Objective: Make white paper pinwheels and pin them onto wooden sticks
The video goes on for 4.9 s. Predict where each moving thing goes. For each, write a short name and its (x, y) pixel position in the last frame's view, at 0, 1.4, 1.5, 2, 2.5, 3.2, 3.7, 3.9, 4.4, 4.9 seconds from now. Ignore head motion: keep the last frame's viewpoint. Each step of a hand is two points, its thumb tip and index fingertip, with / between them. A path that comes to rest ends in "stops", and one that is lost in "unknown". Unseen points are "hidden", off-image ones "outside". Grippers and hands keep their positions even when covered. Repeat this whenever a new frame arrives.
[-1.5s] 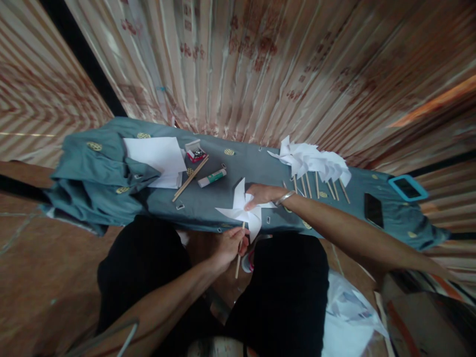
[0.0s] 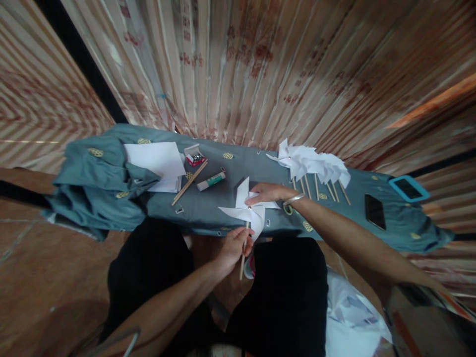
white paper pinwheel on a wooden stick: (249, 208) (247, 164) (247, 155) (253, 151) (257, 146) (266, 155) (270, 161) stops
left hand: (252, 226)/(254, 234) (257, 184)/(257, 189) (257, 177)/(258, 182) (258, 171)/(258, 175) (256, 181)/(253, 178) (262, 190)/(258, 187) (264, 196)/(261, 192) stops
right hand: (245, 206)/(253, 206) (269, 191)/(263, 198) (265, 194)/(257, 201) (247, 206)/(247, 209) (248, 197)/(247, 202) (282, 178)/(276, 178) (286, 171)/(282, 174) (285, 171)/(281, 175) (283, 172)/(280, 176) (275, 173)/(273, 179)

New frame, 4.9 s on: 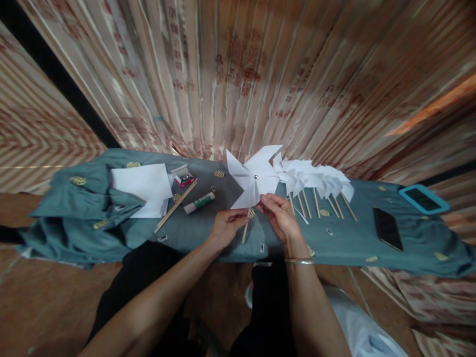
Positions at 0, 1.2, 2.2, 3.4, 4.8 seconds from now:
right hand: (261, 197)/(261, 202) (280, 193)/(283, 191) (266, 199)/(267, 202) (296, 193)/(297, 194) (264, 203)/(266, 205)

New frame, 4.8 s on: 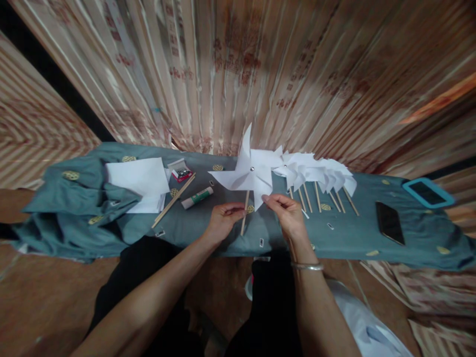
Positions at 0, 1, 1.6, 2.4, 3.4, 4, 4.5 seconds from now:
right hand: (263, 197)/(265, 200) (252, 201)/(257, 210) (269, 194)/(267, 205) (283, 186)/(283, 189) (266, 195)/(267, 199) (259, 198)/(260, 205) (252, 200)/(255, 212)

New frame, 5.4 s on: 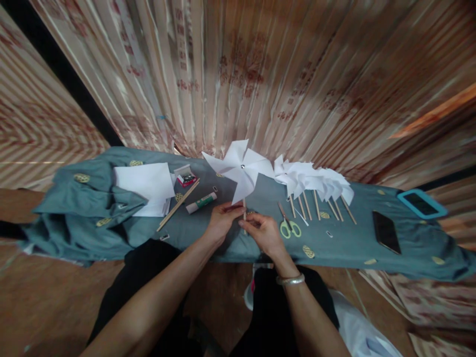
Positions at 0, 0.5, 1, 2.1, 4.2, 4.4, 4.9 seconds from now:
white paper pinwheel on a wooden stick: (242, 170) (280, 163) (276, 173) (274, 175) (269, 176) stops
left hand: (249, 209)/(245, 205) (248, 215)/(245, 209) (241, 217)/(237, 211) (237, 219)/(233, 212) (225, 246)/(225, 249) (237, 266)/(243, 266) (240, 266)/(246, 265)
right hand: (239, 222)/(240, 224) (275, 202)/(276, 210) (280, 203)/(280, 207) (277, 204)/(280, 208) (178, 229)/(179, 229) (170, 202)/(174, 202) (170, 200)/(172, 202)

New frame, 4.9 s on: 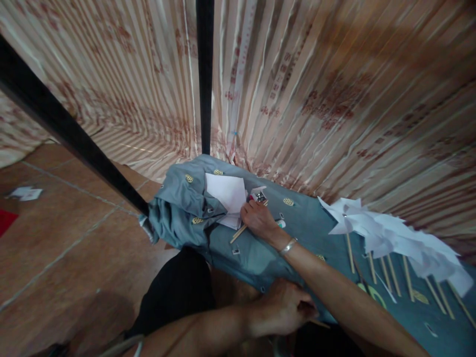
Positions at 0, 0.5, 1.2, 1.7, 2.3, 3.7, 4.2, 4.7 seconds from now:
square sheet of white paper: (227, 192) (226, 190) (291, 177) (314, 274) (312, 271) (295, 256) stops
left hand: (315, 316)/(321, 318) (315, 314)/(317, 315) (308, 292)/(311, 296) (271, 287)/(277, 273) (289, 285)/(297, 284) (281, 294)/(297, 273) (282, 294)/(294, 272) (285, 297)/(293, 271)
right hand: (246, 212)/(244, 214) (245, 201)/(246, 204) (327, 189)/(320, 189) (339, 317)/(325, 298) (338, 309)/(328, 287) (307, 252)/(300, 246) (307, 252)/(301, 245) (303, 265)/(312, 247)

